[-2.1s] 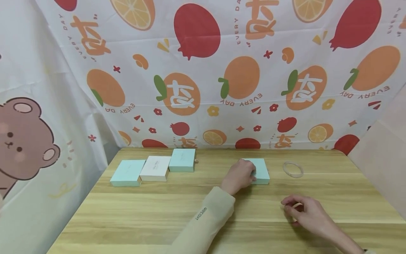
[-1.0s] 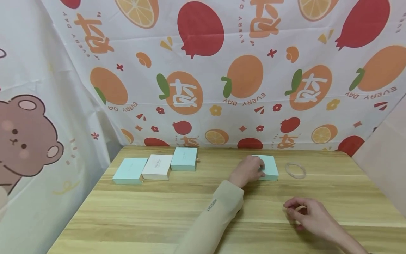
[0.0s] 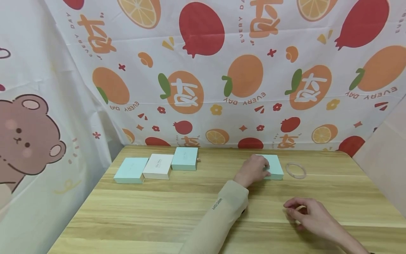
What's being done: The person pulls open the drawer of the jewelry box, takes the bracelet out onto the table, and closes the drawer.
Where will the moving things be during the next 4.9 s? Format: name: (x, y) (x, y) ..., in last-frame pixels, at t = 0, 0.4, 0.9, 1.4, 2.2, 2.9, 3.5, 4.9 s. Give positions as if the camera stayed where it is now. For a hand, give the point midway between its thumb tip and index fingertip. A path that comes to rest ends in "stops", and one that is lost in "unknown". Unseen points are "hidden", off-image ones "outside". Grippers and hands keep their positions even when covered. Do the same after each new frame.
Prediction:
mint green jewelry box with pull-tab drawer: (185, 158) (185, 158) (185, 158) (185, 157) (188, 166) (193, 181) (196, 195) (197, 198)
left hand: (260, 172) (256, 169) (220, 174) (189, 174) (184, 181) (189, 200) (192, 216) (186, 203)
right hand: (275, 210) (278, 210) (276, 208) (274, 205) (271, 207) (270, 207) (269, 207) (249, 207)

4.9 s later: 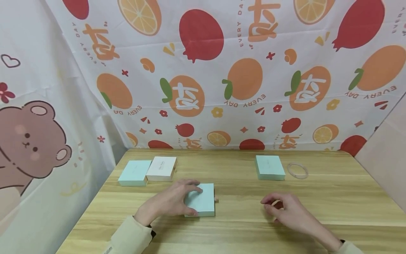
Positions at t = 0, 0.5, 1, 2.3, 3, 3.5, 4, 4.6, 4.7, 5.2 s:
mint green jewelry box with pull-tab drawer: (200, 199) (203, 203) (210, 210) stops
left hand: (189, 204) (193, 209) (200, 215) stops
right hand: (251, 207) (229, 207) (215, 204) (214, 209) (215, 209) (215, 209) (219, 209) (220, 208) stops

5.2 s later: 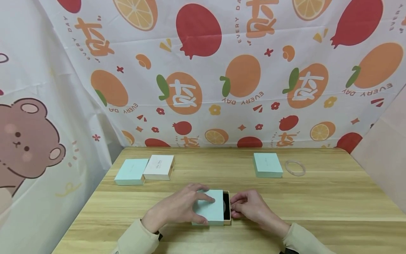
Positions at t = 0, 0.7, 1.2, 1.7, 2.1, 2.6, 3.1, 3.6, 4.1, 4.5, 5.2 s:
right hand: (220, 207) (225, 207) (230, 207) (231, 207) (231, 207) (231, 206) (233, 206) (236, 206) (237, 206) stops

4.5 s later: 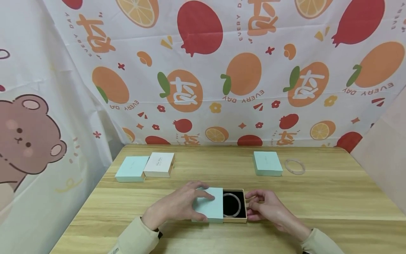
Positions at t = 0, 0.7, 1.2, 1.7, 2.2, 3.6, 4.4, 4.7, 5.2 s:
right hand: (237, 204) (239, 204) (241, 205) (242, 205) (243, 197) (229, 199) stops

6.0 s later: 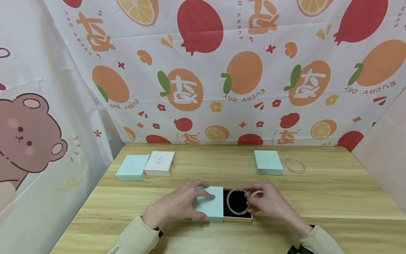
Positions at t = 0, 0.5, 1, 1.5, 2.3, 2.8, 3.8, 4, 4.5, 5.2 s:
grayish bangle bracelet: (239, 202) (240, 192) (242, 182) (243, 177) (244, 174) (241, 173) (239, 169) stops
right hand: (234, 195) (237, 188) (240, 179) (240, 172) (239, 170) (235, 173) (231, 177) (231, 176) (233, 176) (237, 189)

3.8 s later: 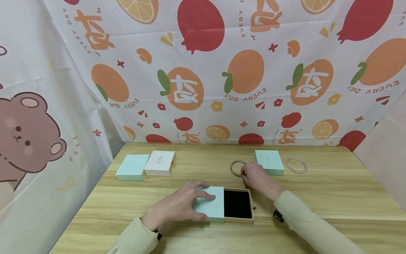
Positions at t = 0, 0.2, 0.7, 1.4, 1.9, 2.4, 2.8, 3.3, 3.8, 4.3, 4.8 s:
right hand: (232, 177) (232, 176) (233, 176) (238, 190) (241, 204) (241, 204) (241, 202) (240, 202) (238, 201) (237, 202) (234, 202)

